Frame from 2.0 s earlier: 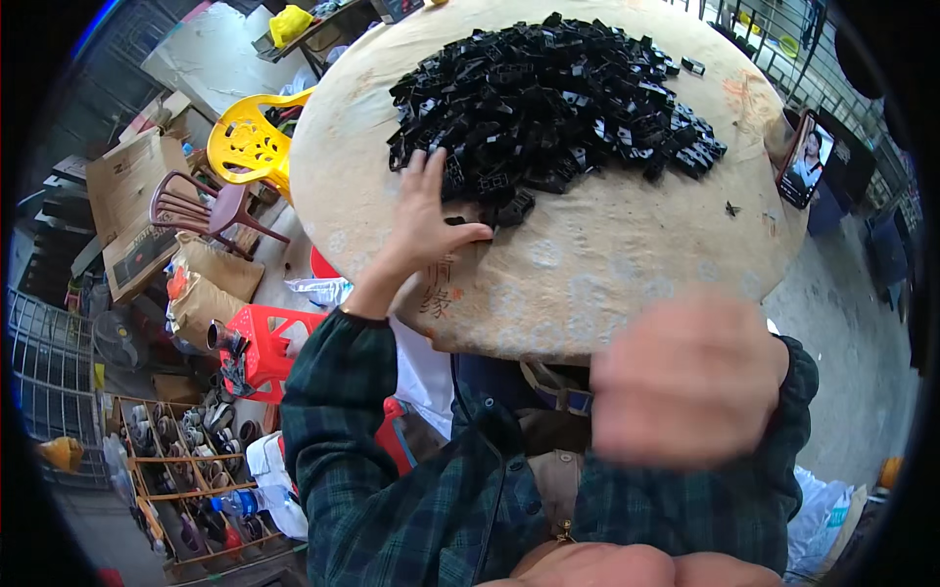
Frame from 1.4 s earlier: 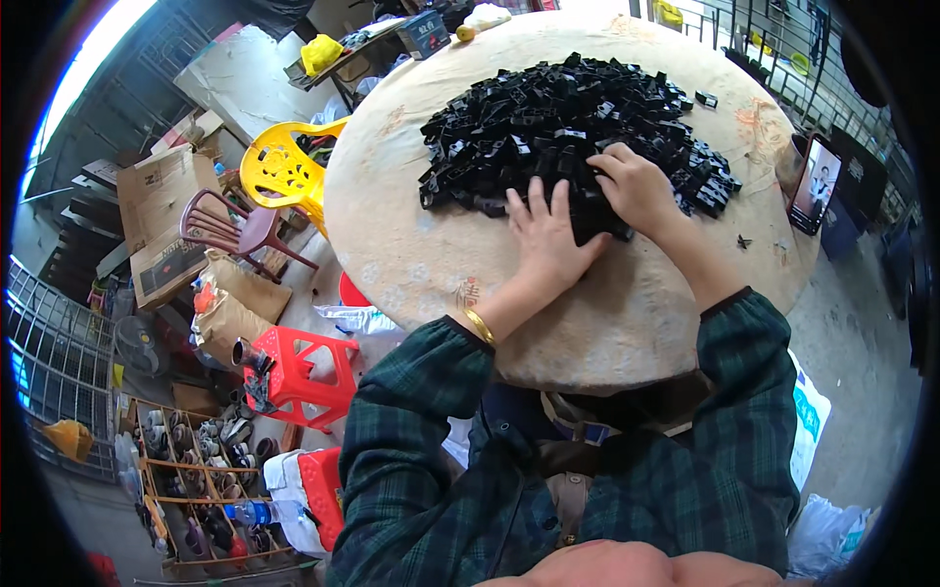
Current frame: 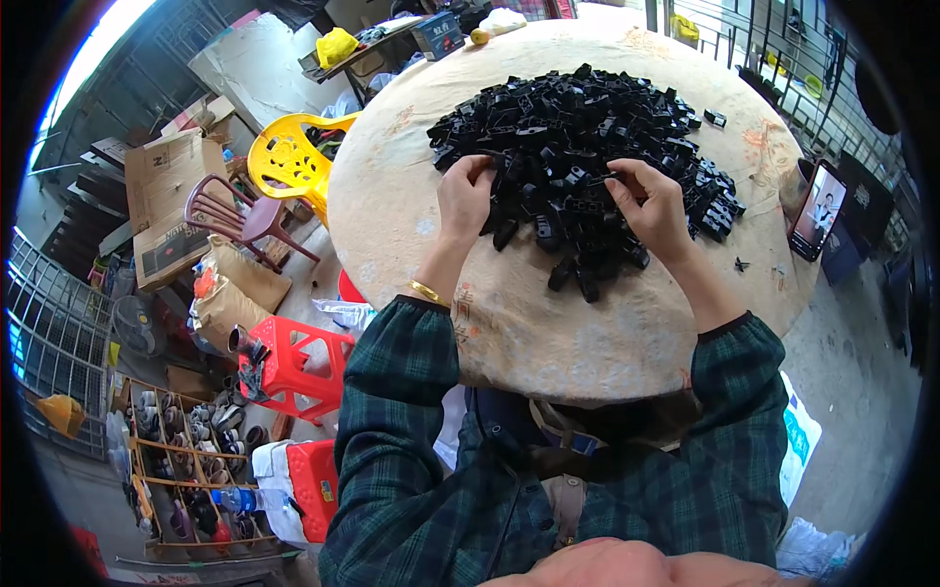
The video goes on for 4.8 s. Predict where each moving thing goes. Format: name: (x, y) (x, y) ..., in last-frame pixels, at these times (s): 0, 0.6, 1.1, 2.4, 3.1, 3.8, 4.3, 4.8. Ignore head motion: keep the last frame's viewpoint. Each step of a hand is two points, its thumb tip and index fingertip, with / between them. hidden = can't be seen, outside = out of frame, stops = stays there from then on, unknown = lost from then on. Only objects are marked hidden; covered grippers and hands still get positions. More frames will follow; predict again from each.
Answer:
black plastic clip: hidden (594, 173) (574, 181) (623, 315) stops
black plastic clip: hidden hidden hidden hidden (578, 193) (576, 212) (589, 217) (653, 334)
left hand: (487, 170)/(488, 159) (558, 183)/(558, 172) (566, 196)/(566, 171) (590, 242)/(588, 237) (534, 184)/(542, 175) (563, 209)/(572, 200) (579, 230)/(581, 202) (490, 183)/(474, 172)
right hand: (609, 184)/(609, 166) (614, 175)/(612, 165) (596, 194)/(592, 174) (592, 219)/(593, 201) (591, 211)/(581, 185) (585, 220)/(569, 190) (602, 219)/(589, 210) (595, 256)/(587, 233)

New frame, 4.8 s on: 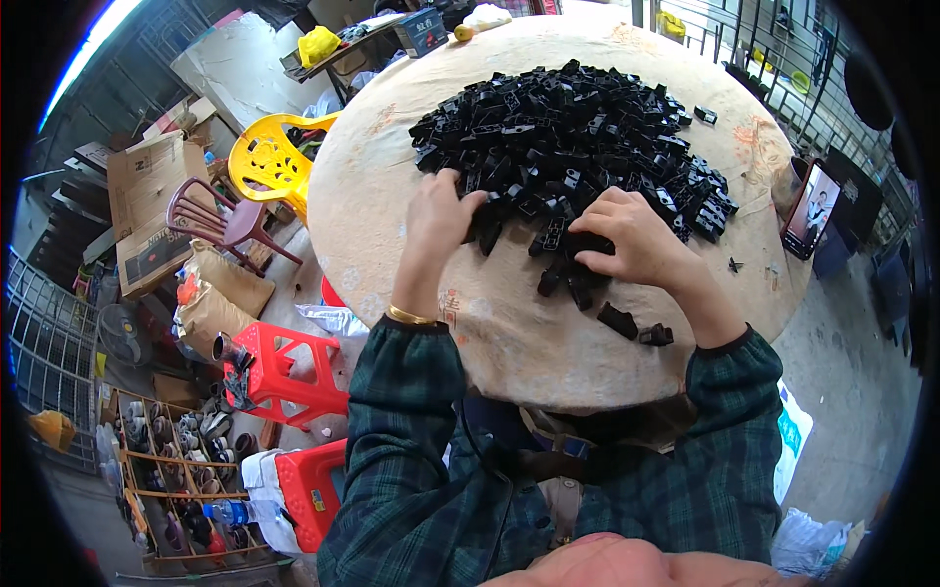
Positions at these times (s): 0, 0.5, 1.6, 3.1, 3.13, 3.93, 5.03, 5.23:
black plastic clip: hidden (581, 239) (549, 226) (571, 221) (571, 222) (562, 234) (596, 291) (596, 291)
left hand: (477, 184)/(460, 173) (492, 221)/(483, 203) (540, 200)/(554, 199) (547, 191)/(566, 204) (548, 193)/(567, 207) (555, 209)/(572, 222) (581, 296)/(601, 267) (488, 179)/(486, 168)
right hand: (587, 259)/(579, 235) (578, 254)/(575, 234) (567, 249)/(557, 233) (587, 226)/(573, 202) (586, 229)/(571, 203) (579, 242)/(559, 217) (600, 248)/(586, 221) (600, 246)/(588, 218)

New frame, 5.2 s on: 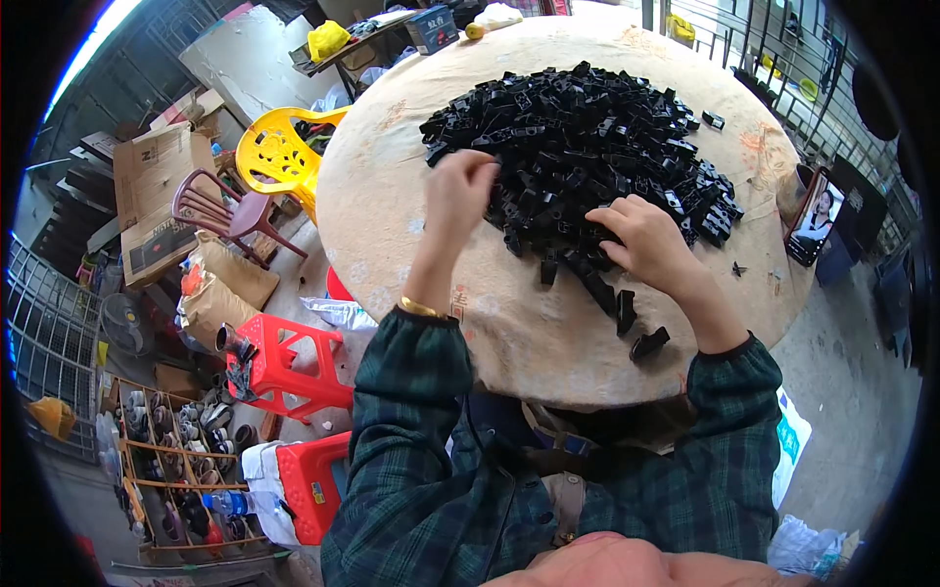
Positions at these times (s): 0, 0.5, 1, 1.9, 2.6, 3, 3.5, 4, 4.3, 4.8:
black plastic clip: hidden (604, 208) (593, 204) (538, 191) (587, 319) stops
black plastic clip: hidden hidden hidden hidden (593, 228) (607, 206) (598, 208) stops
left hand: (498, 177)/(497, 166) (463, 191)/(455, 182) (563, 200)/(583, 189) (553, 189)/(558, 174) (472, 175)/(458, 169) (475, 206)/(475, 187) (508, 193)/(514, 177) (581, 219)/(587, 197) (578, 221)/(588, 195) (577, 220)/(582, 188)
right hand: (608, 246)/(596, 218) (600, 226)/(599, 203) (604, 213)/(603, 189) (596, 233)/(597, 206) (611, 230)/(601, 216) (622, 209)/(609, 198) (616, 207)/(602, 194) (608, 209)/(597, 198) (609, 206)/(599, 193) (612, 207)/(604, 192)

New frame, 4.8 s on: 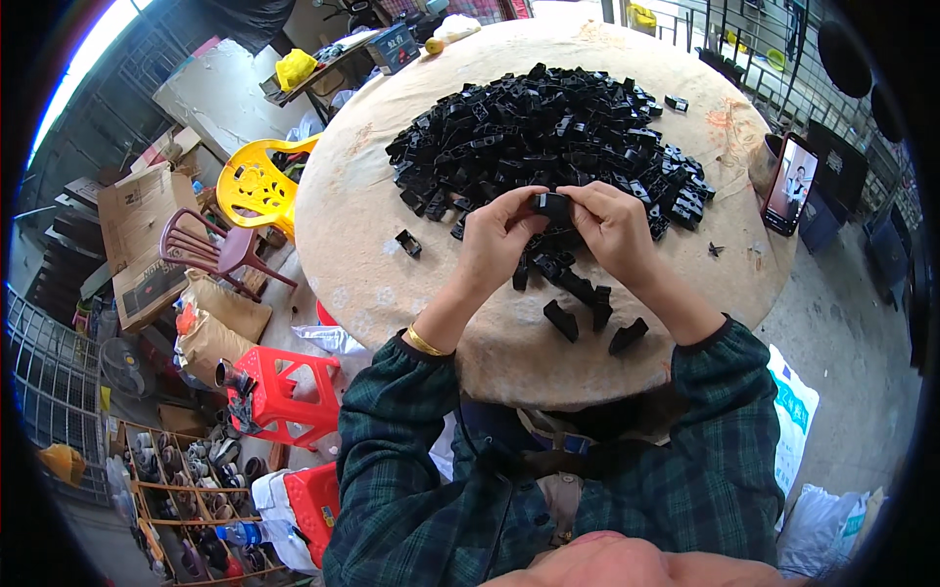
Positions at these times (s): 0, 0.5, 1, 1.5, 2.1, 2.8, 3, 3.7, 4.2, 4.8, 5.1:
black plastic clip: (551, 205) (546, 209) (549, 225) (582, 354) stops
black plastic clip: hidden hidden hidden hidden (540, 206) (552, 213) (542, 210) hidden hidden hidden (632, 278)
black plastic clip: hidden hidden hidden hidden hidden hidden hidden hidden hidden (583, 247) (580, 189)
left hand: (541, 222)/(543, 190) (544, 214)/(542, 181) (547, 244)/(554, 218) (440, 193)/(428, 189) (534, 210)/(546, 191) (543, 208)/(540, 181) (545, 214)/(544, 187) (551, 308)/(551, 293) (553, 258)/(550, 238) (532, 247)/(538, 230) (548, 225)/(542, 204)
right hand: (573, 205)/(564, 191) (566, 215)/(558, 169) (563, 218)/(550, 207) (564, 243)/(562, 226) (561, 205)/(564, 187) (554, 227)/(552, 200) (541, 236)/(542, 194) (574, 276)/(564, 248) (610, 223)/(602, 215) (584, 252)/(596, 235) (578, 205)/(581, 191)

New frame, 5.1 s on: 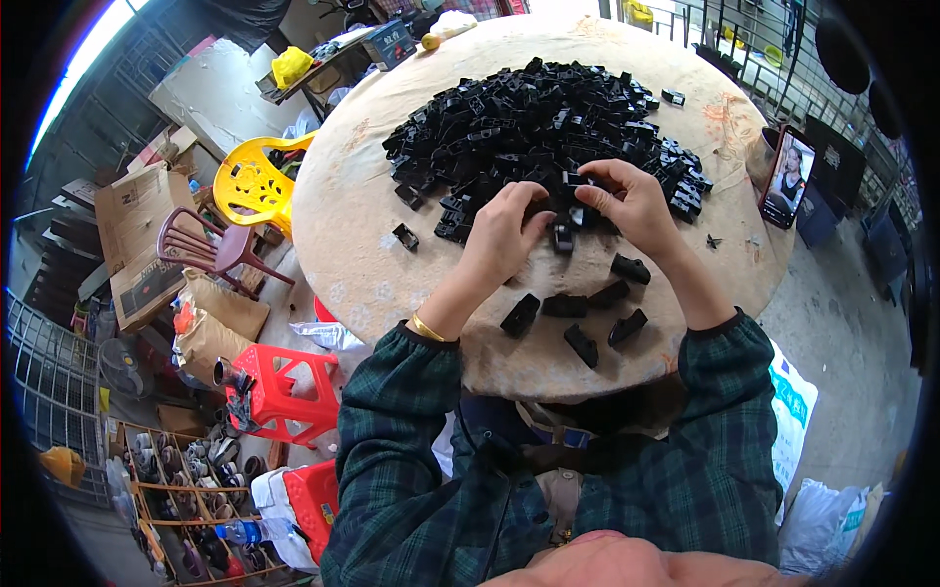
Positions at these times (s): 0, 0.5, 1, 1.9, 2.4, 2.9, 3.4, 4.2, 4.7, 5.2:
black plastic clip: (577, 181) (552, 188) (548, 224) (565, 241) (585, 269) stops
black plastic clip: hidden hidden hidden hidden hidden (576, 202) (562, 201) (580, 236) (603, 323) (603, 323)
black plastic clip: hidden hidden hidden hidden hidden hidden hidden hidden (614, 204) (550, 209)
left hand: (546, 217)/(539, 196) (524, 178)/(540, 172) (530, 197)/(548, 215) (557, 257)/(560, 237) (580, 252)/(563, 228) (545, 223)/(541, 205) (550, 207)/(551, 183) (577, 256)/(586, 232) (421, 224)/(429, 204) (520, 227)/(510, 194)
right hand: (576, 196)/(579, 183) (572, 206)/(561, 175) (568, 228)/(548, 201) (582, 226)/(570, 206) (587, 223)/(581, 206) (585, 207)/(572, 193) (571, 208)/(569, 211) (611, 160)/(607, 161) (607, 215)/(615, 199) (565, 224)/(573, 209)

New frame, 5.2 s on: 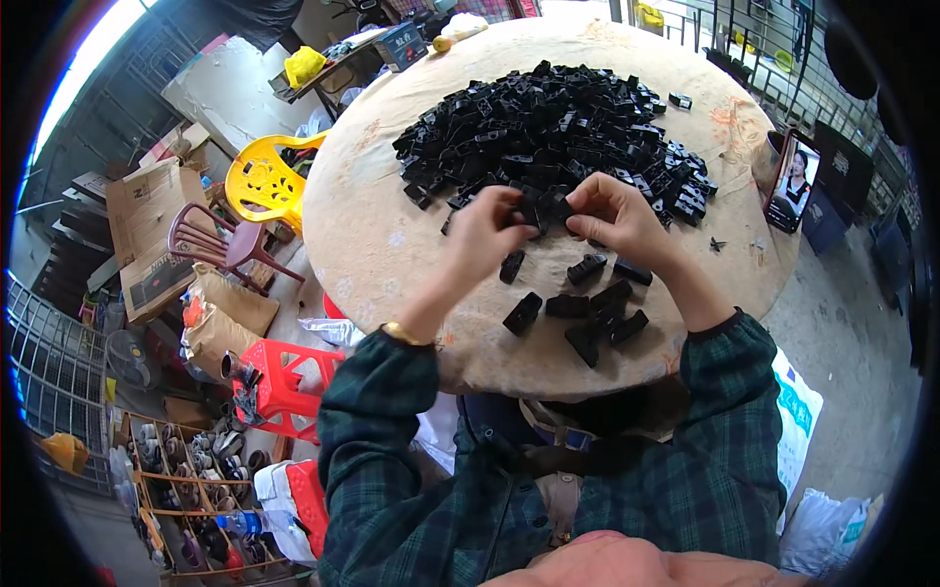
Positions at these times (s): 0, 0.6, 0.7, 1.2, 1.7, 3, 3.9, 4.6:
black plastic clip: (549, 210) (568, 183) (569, 183) (549, 193) (607, 300) (595, 308) stops
black plastic clip: hidden hidden hidden hidden hidden (625, 177) (575, 174) (552, 195)
left hand: (521, 228)/(510, 196) (559, 195)/(561, 174) (561, 198)/(565, 175) (555, 190)/(564, 189) (606, 313)/(618, 282) (451, 177)/(445, 161) (559, 202)/(556, 181) (556, 208)/(561, 187)
right hand: (563, 224)/(571, 210) (580, 193)/(578, 169) (580, 193)/(580, 169) (564, 206)/(567, 168) (596, 209)/(600, 189) (617, 183)/(622, 172) (580, 194)/(574, 167) (568, 208)/(565, 193)

